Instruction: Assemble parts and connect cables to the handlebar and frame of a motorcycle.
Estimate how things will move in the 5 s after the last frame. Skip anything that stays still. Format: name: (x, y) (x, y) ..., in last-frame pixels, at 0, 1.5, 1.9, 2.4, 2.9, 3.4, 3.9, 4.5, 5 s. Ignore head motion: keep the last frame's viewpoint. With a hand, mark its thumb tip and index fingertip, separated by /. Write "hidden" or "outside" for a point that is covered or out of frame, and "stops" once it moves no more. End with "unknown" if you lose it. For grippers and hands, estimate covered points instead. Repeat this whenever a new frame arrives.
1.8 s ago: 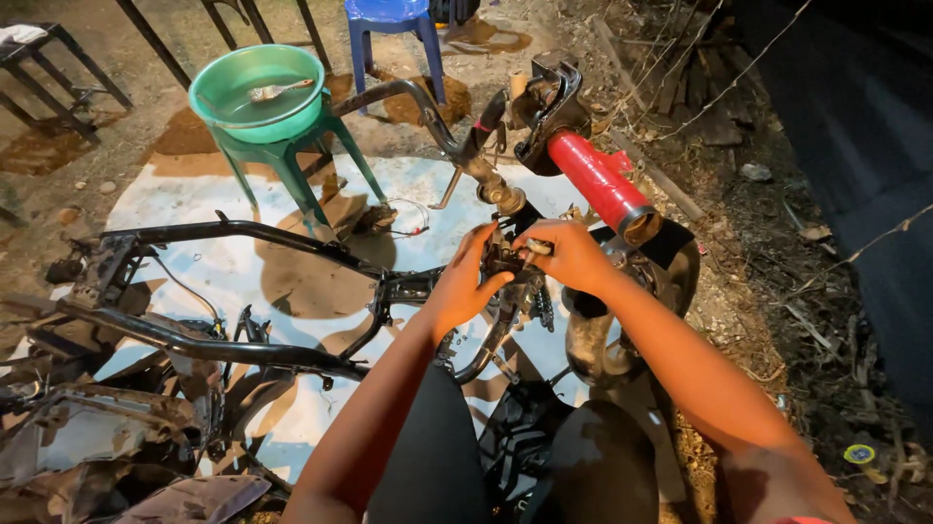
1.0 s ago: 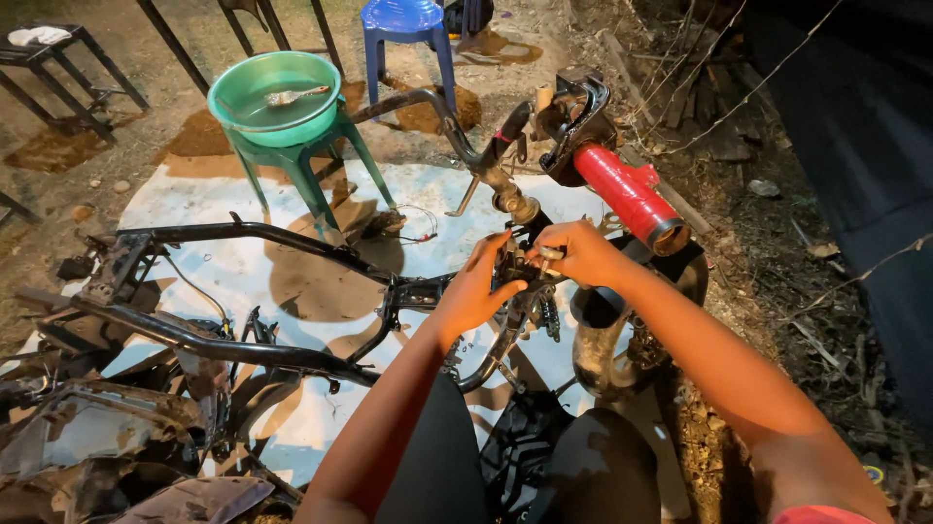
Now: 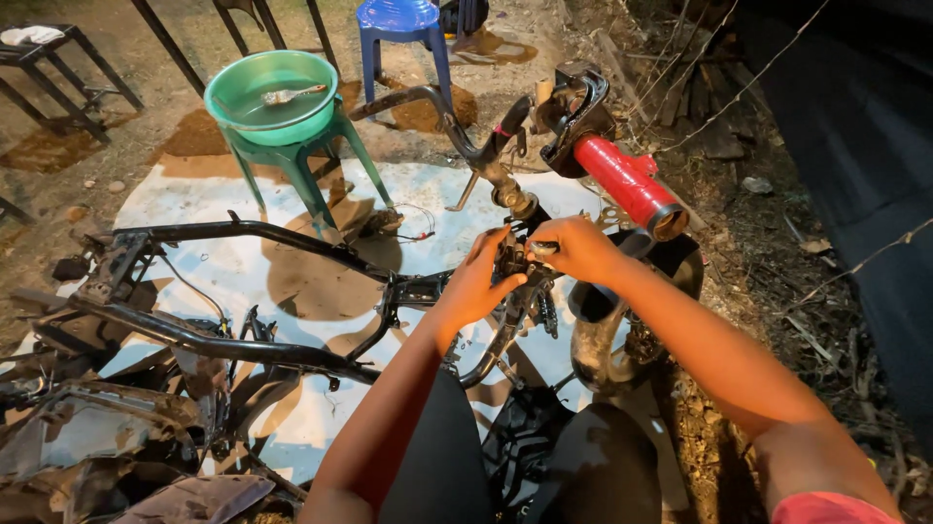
ratchet wrench with red handle: (545, 249) (578, 269) (572, 305) (566, 309) (561, 310) (553, 313) (556, 294) (541, 245) (546, 242)
left hand: (524, 279)/(506, 224) (535, 279)/(527, 271) (529, 283)/(527, 275) (535, 291)/(524, 270) (536, 294)/(524, 277) (530, 294)/(526, 281) (530, 274)/(532, 258) (518, 268)/(508, 225) (518, 268)/(509, 227)
right hand: (532, 260)/(529, 250) (554, 271)/(552, 257) (580, 281)/(555, 264) (580, 289)/(553, 276) (573, 289)/(545, 277) (552, 291)/(537, 272) (567, 265)/(545, 260) (544, 233)/(535, 224) (541, 239)/(535, 225)

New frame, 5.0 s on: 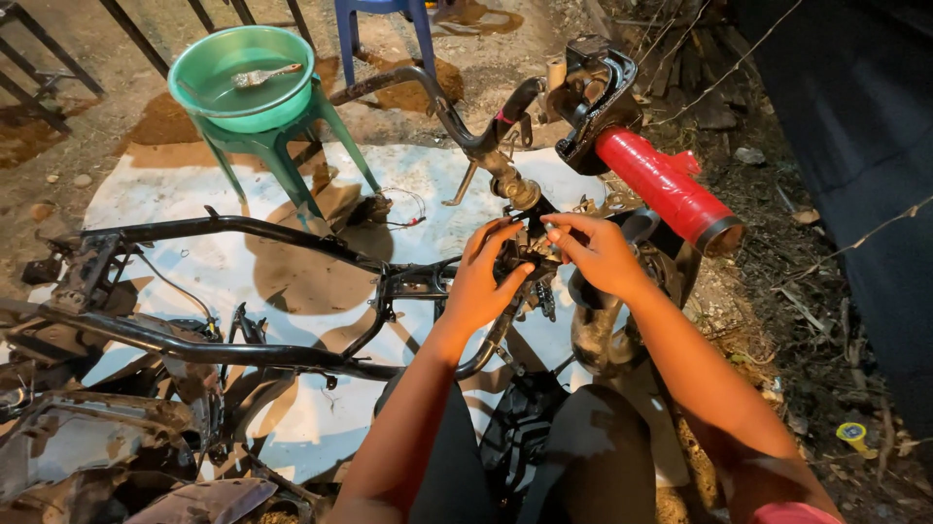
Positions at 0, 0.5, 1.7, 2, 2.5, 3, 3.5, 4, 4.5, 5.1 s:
ratchet wrench with red handle: (555, 237) (546, 242) (551, 239) (561, 280) (571, 277) (565, 283) (558, 288) (563, 240) (564, 254) (556, 258)
left hand: (530, 269)/(519, 225) (530, 265)/(516, 226) (531, 246)/(526, 234) stops
right hand: (551, 235)/(543, 219) (539, 249)/(525, 221) (542, 246)/(523, 223) (528, 249)/(533, 228) (529, 245)/(532, 223) (526, 248)/(528, 228) (527, 249)/(542, 234) (568, 252)/(558, 221) (585, 281)/(585, 260) (575, 289)/(577, 268)

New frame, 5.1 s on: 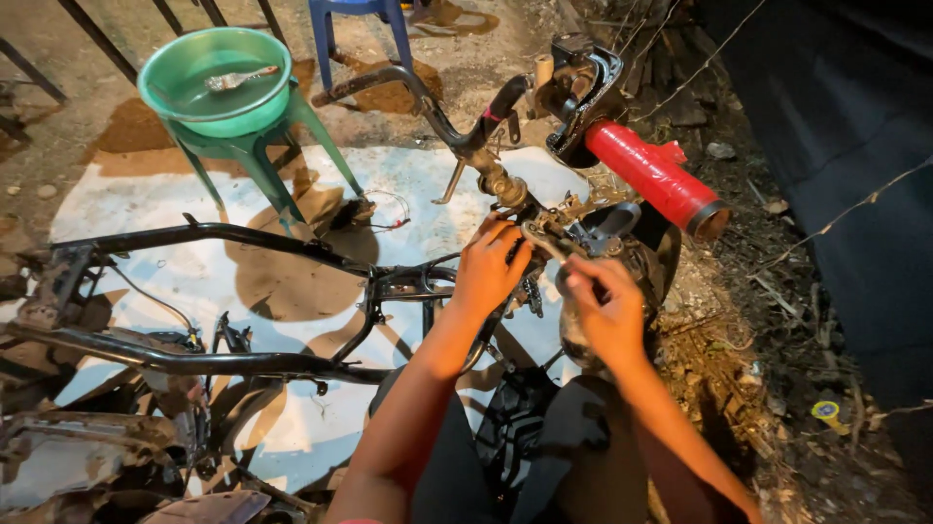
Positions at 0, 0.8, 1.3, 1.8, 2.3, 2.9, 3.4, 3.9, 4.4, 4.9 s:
right hand: (571, 281)/(572, 261) (574, 252)/(572, 233) (558, 289)/(561, 259) (550, 294)/(553, 264) (569, 278)/(571, 259) (570, 287)/(571, 267) (577, 251)/(574, 228) (579, 246)/(573, 222) (559, 282)/(559, 255) (563, 286)/(557, 256)

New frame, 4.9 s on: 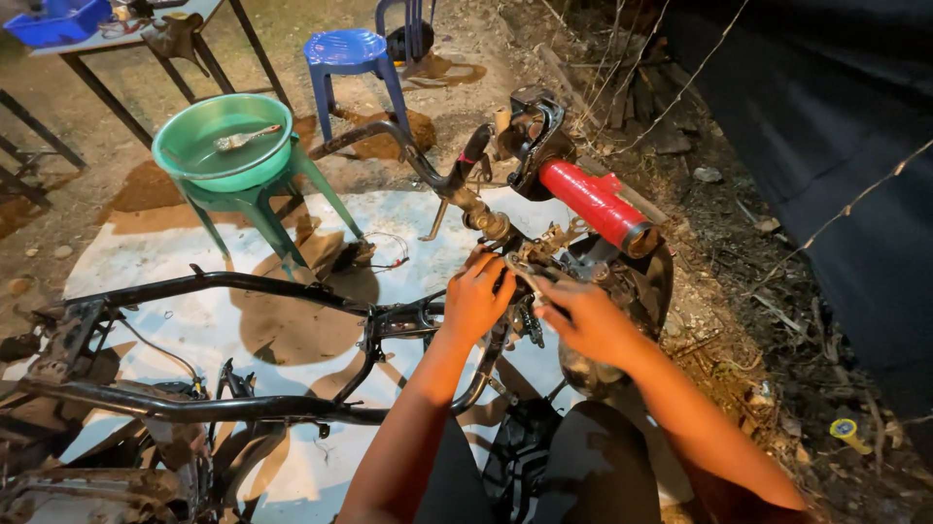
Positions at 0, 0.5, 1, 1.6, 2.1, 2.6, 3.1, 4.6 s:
ratchet wrench with red handle: (531, 282) (523, 266) (523, 265) (536, 310) (549, 302) (520, 270) (520, 267) (527, 265)
right hand: (541, 309)/(534, 282) (521, 278)/(514, 255) (520, 278)/(511, 255) (512, 280)/(518, 264) (511, 274)/(511, 255) (513, 275)/(496, 251) (515, 279)/(499, 256) (524, 280)/(506, 255)

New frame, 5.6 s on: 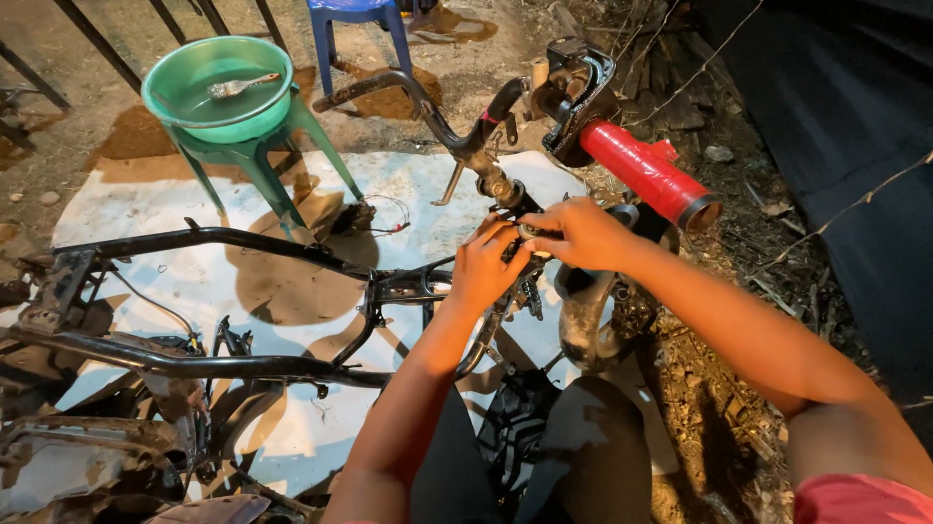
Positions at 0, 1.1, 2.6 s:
right hand: (532, 250)/(521, 221) (566, 257)/(528, 216) (553, 237)/(522, 221)

